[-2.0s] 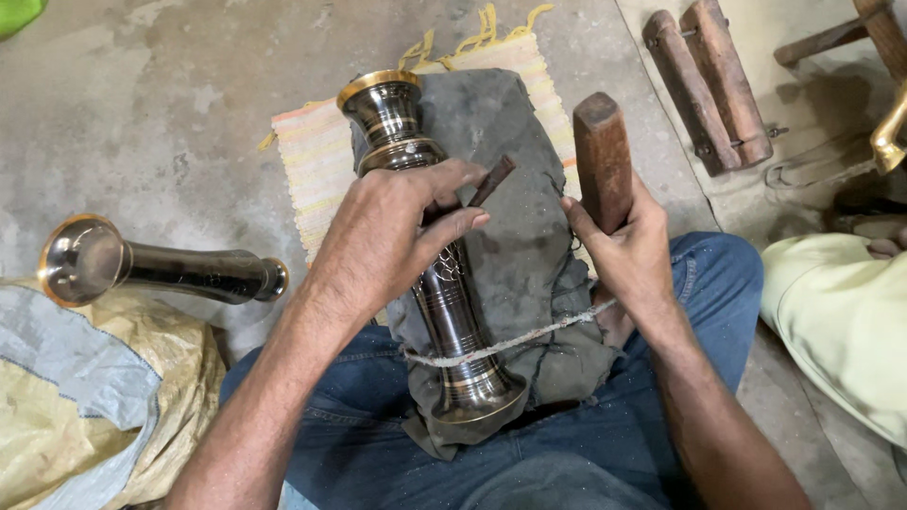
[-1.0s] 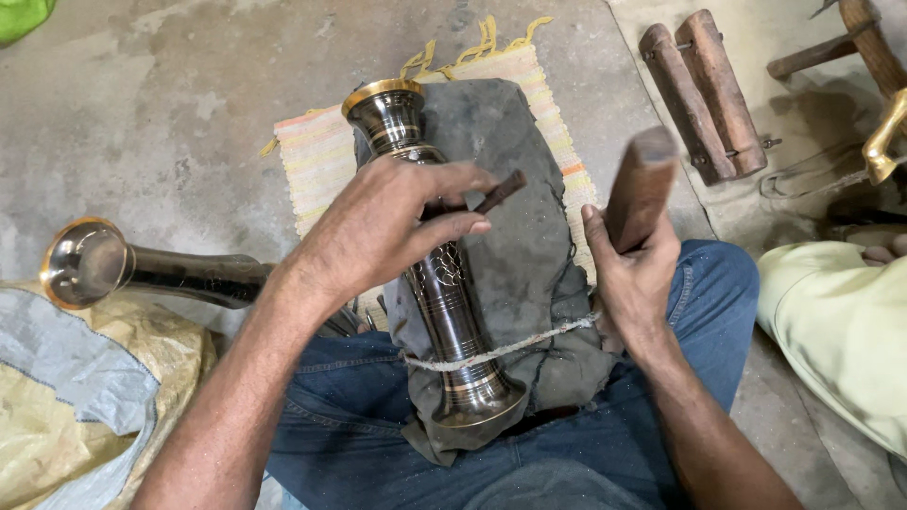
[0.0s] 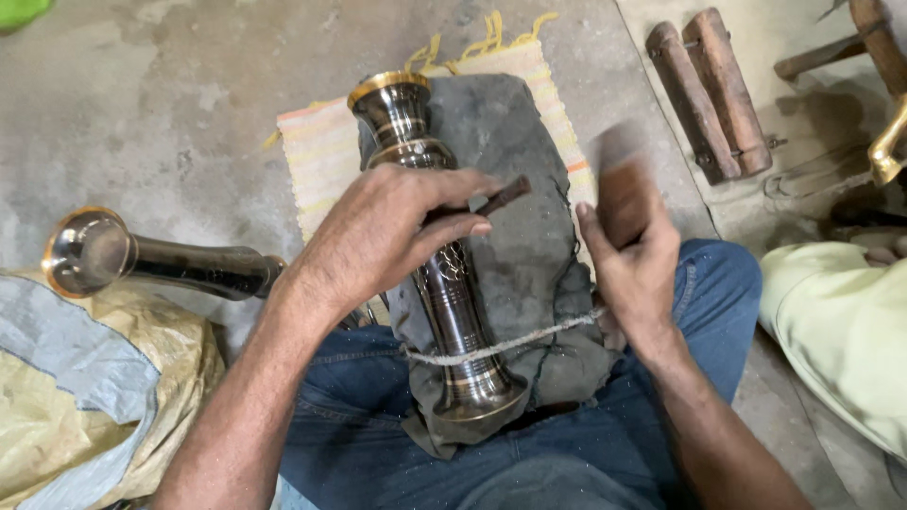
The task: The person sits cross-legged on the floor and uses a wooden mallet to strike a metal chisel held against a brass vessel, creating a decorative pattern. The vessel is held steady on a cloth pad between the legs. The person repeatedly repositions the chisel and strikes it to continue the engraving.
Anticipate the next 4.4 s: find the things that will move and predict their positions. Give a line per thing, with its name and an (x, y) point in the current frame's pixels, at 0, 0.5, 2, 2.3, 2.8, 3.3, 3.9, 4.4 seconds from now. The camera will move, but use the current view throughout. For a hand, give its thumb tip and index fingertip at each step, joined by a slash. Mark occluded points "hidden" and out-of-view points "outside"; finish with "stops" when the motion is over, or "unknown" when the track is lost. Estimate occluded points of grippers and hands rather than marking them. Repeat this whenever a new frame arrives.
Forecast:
wooden mallet stick: (625, 191) (547, 310) (529, 114) (579, 137) (583, 224) (600, 252) (646, 225) (593, 221)
small metal chisel: (493, 203) (400, 190) (417, 196) (458, 189) (481, 228) (485, 256) (482, 238) (482, 231)
left hand: (483, 234)/(491, 191) (419, 211)/(408, 169) (431, 220)/(419, 182) (456, 234)/(450, 184) (468, 253)/(483, 211) (459, 281)/(486, 247) (466, 263)/(486, 224) (465, 260)/(485, 222)
right hand: (583, 215)/(608, 198) (562, 315)/(543, 265) (547, 119)/(558, 90) (582, 162)/(605, 142) (583, 223)/(609, 204) (592, 232)/(620, 224) (592, 213)/(620, 211) (599, 216)/(625, 201)

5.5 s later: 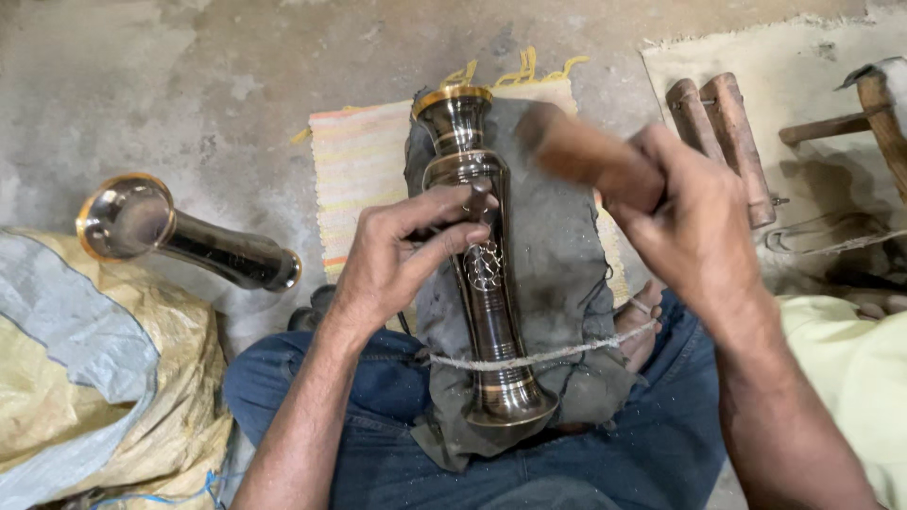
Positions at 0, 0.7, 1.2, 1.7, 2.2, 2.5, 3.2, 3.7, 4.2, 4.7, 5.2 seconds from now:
wooden mallet stick: (607, 163) (558, 143) (544, 460) (514, 204) (471, 58) (520, 86) (560, 64) (618, 153) (669, 212) (607, 259) (625, 242)
small metal chisel: (476, 203) (452, 209) (376, 270) (406, 198) (415, 204) (425, 208) (460, 183) (508, 180) (544, 209) (534, 247) (549, 203)
left hand: (470, 231)/(470, 189) (462, 230)/(456, 198) (392, 268)/(380, 249) (445, 214)/(403, 192) (445, 207)/(408, 204) (454, 204)/(421, 191) (478, 199)/(452, 164) (519, 206)/(512, 154) (530, 239)/(547, 200) (507, 262)/(534, 233) (532, 232)/(548, 194)
right hand: (615, 191)/(633, 172) (576, 156)/(571, 114) (562, 446)/(508, 422) (547, 197)/(518, 165) (489, 54)/(472, 26) (534, 75)/(520, 52) (588, 94)/(598, 48) (629, 154)/(648, 142) (628, 230)/(656, 213) (627, 262)/(649, 248) (623, 253)/(648, 231)

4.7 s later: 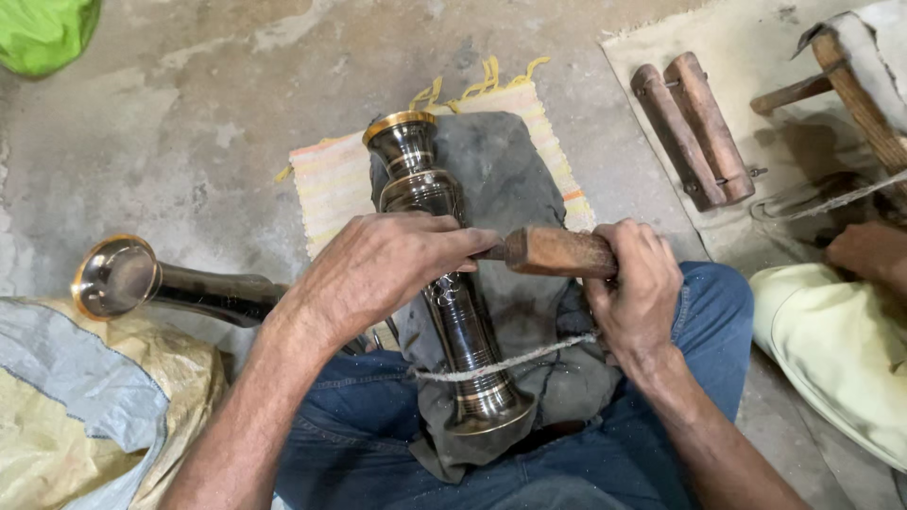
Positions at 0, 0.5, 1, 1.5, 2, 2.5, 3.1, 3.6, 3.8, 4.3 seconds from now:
wooden mallet stick: (570, 254) (586, 234) (580, 250) (598, 210) (563, 139) (494, 115) (540, 122) (565, 192) (573, 216) (639, 213)
small metal chisel: (486, 252) (494, 209) (507, 242) (487, 210) (451, 197) (396, 214) (435, 197) (484, 206) (502, 217) (505, 233)
left hand: (462, 271)/(485, 239) (480, 238)/(495, 200) (491, 261)/(514, 232) (480, 238)/(490, 196) (453, 222)/(444, 177) (424, 223)/(391, 209) (459, 214)/(441, 179) (483, 224)/(483, 184) (496, 237)/(503, 198) (489, 257)/(508, 224)
right hand: (590, 254)/(607, 238) (586, 246)/(605, 221) (589, 238)/(605, 238) (579, 218)/(605, 192) (575, 180)/(596, 160) (508, 127)/(508, 81) (560, 157)/(570, 133) (582, 216)/(595, 183) (576, 231)/(594, 210) (587, 233)/(610, 219)

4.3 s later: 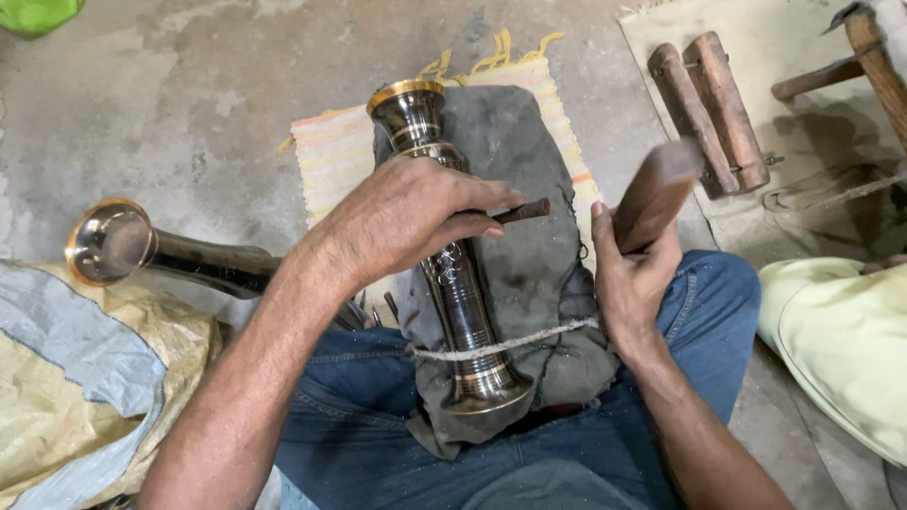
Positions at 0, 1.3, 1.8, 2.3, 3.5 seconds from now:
wooden mallet stick: (653, 198) (484, 218) (424, 121) (458, 126) (608, 205)
small metal chisel: (512, 215) (373, 229) (392, 232) (399, 227) (509, 215)
left hand: (493, 239)/(514, 205) (412, 234)/(366, 219) (416, 229)/(375, 228) (422, 220)/(390, 229) (500, 239)/(513, 196)
right hand: (597, 218)/(622, 204) (501, 244)/(477, 187) (406, 111)/(387, 79) (495, 96)/(466, 74) (584, 220)/(603, 202)

